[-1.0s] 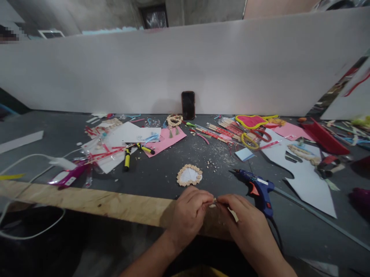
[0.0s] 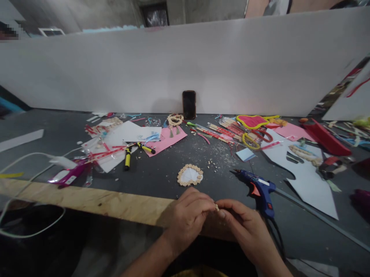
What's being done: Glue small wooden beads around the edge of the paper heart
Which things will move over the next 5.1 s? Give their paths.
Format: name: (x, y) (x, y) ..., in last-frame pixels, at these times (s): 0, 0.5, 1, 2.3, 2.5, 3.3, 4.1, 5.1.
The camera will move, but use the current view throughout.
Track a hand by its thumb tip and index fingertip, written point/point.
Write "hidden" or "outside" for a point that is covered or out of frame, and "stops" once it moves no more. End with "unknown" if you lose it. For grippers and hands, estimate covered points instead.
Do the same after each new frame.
blue hot glue gun: (261, 189) (261, 189) (261, 189) (281, 200) (268, 202) (257, 208) (258, 208) (266, 189)
small wooden bead cluster: (217, 208) (217, 207) (224, 191) (227, 192) (227, 192) hidden hidden (225, 191)
small wooden bead: hidden hidden hidden hidden (217, 186) (212, 187) (212, 188) (213, 198)
left hand: (210, 206)/(218, 208) (211, 205)/(216, 207) (203, 170)/(206, 167) (218, 184)/(219, 183) (217, 186)/(216, 182) (213, 187)/(210, 184) (213, 187)/(210, 186) (212, 197)/(212, 197)
right hand: (221, 209)/(214, 207) (221, 209)/(215, 206) (226, 191)/(224, 189) (283, 206)/(265, 198) (263, 213)/(253, 205) (252, 220)/(242, 213) (252, 221)/(243, 214) (231, 194)/(224, 186)

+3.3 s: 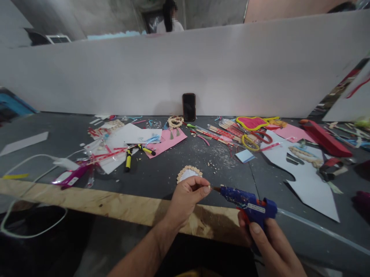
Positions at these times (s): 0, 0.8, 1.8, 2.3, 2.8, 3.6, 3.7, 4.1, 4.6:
blue hot glue gun: (255, 209) (256, 209) (264, 190) stops
small wooden bead cluster: hidden hidden (224, 192) hidden hidden (218, 208) (220, 207) (217, 210) (217, 212)
small wooden bead: (210, 188) (210, 189) (212, 199) (211, 202) (213, 203) hidden hidden hidden hidden
left hand: (211, 188)/(208, 185) (211, 188)/(208, 187) (210, 198)/(211, 199) (210, 200)/(211, 201) (210, 201)/(213, 201) (213, 206)/(217, 208) (213, 207)/(214, 202) (219, 211)/(219, 212) (219, 213)/(218, 214)
right hand: (250, 222)/(241, 214) (250, 222)/(242, 216) (230, 195)/(224, 187) (225, 199)/(228, 198) (228, 195)/(223, 196) (223, 208)/(218, 207) (225, 209)/(220, 207) (225, 213)/(218, 211) (224, 216)/(216, 213)

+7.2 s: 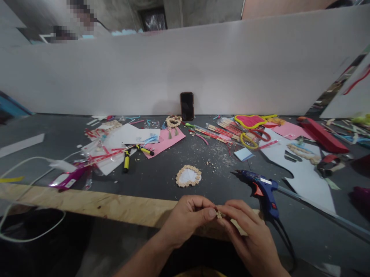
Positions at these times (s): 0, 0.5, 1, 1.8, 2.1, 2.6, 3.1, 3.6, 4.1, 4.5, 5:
blue hot glue gun: (264, 189) (264, 189) (264, 189) (264, 189) (264, 189) (264, 189) (264, 189) (264, 188) (264, 201) (257, 206) (255, 207)
small wooden bead cluster: (219, 215) (218, 215) (218, 213) (214, 193) (215, 195) stops
small wooden bead: hidden hidden hidden hidden hidden hidden hidden hidden (217, 182) (212, 186) (210, 188)
left hand: (219, 211)/(218, 215) (219, 214)/(216, 216) (219, 213)/(215, 216) (190, 196)/(192, 205) (183, 192)/(183, 199) (182, 174)/(184, 190) (207, 164)/(208, 164) (207, 161)/(209, 164) (217, 181)/(215, 180) (215, 186)/(211, 182) (214, 188)/(209, 185)
right hand: (224, 217)/(216, 209) (224, 217)/(217, 211) (226, 217)/(218, 208) (215, 194)/(216, 193) (217, 197)/(217, 193) (225, 205)/(225, 189) (264, 208)/(269, 199) (266, 198)/(270, 199) (263, 207)/(251, 202) (255, 218)/(244, 207) (252, 220)/(245, 209)

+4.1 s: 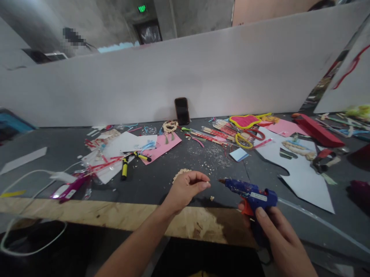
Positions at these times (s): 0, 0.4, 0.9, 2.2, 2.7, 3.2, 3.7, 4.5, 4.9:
blue hot glue gun: (256, 199) (249, 205) (247, 206) (253, 184) stops
small wooden bead cluster: (212, 199) (212, 199) (212, 199) (212, 199) (212, 202) (211, 206) (211, 210) stops
small wooden bead: (210, 184) (205, 188) (203, 190) (199, 200) (201, 205) hidden hidden hidden hidden
left hand: (209, 183)/(208, 181) (206, 188)/(203, 184) (205, 189)/(202, 187) (200, 198)/(198, 198) (200, 204)/(200, 204) (204, 204)/(207, 207) (205, 209)/(209, 209) (210, 211)/(206, 210) (209, 212)/(207, 212)
right hand: (254, 206)/(245, 202) (247, 217)/(238, 207) (244, 219)/(239, 209) (255, 181)/(262, 190) (218, 196)/(207, 198) (212, 207)/(209, 205) (215, 210)/(209, 208) (213, 215)/(208, 208) (216, 214)/(210, 212)

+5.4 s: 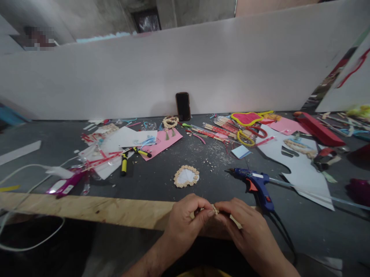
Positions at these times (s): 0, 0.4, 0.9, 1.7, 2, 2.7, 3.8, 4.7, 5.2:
blue hot glue gun: (256, 182) (256, 182) (256, 182) (256, 181) (262, 178) (247, 198) (247, 198) (257, 185) (255, 182)
small wooden bead cluster: (216, 210) (220, 198) (220, 194) stops
small wooden bead: hidden hidden hidden hidden hidden (206, 185) (205, 185) (204, 186) (205, 193)
left hand: (211, 208)/(211, 213) (205, 202)/(208, 201) (202, 175)/(205, 173) (213, 174)/(214, 178) (209, 186)/(210, 188) (207, 182)/(203, 183) (208, 183)/(203, 185) (206, 182)/(202, 186) (207, 192)/(204, 193)
right hand: (220, 211)/(214, 211) (225, 201)/(219, 196) (222, 196)/(220, 189) (255, 189)/(265, 196) (262, 187)/(268, 188) (251, 209)/(243, 195) (246, 214)/(240, 197) (256, 187)/(254, 193) (236, 194)/(222, 185)

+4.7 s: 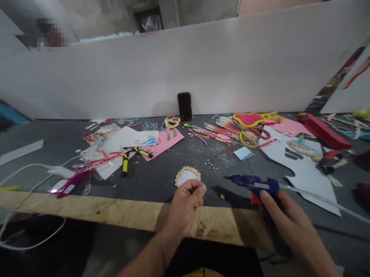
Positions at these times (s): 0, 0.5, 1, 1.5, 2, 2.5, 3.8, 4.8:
small wooden bead cluster: (222, 196) (222, 196) (218, 200) (214, 206) (216, 210) (216, 212) (217, 217) (218, 217)
small wooden bead: (206, 189) (207, 196) (212, 203) hidden hidden hidden hidden hidden
left hand: (208, 185)/(204, 188) (209, 195)/(205, 196) (210, 201)/(211, 203) (213, 206)/(211, 209) (216, 211)/(216, 209) (217, 214)/(212, 213) (217, 220)/(213, 219) (216, 211)/(213, 217)
right hand: (259, 190)/(257, 196) (239, 197)/(224, 188) (225, 199)/(218, 198) (223, 205)/(214, 203) (223, 209)/(213, 204) (222, 214)/(214, 208) (223, 218)/(213, 213) (223, 219)/(218, 215)

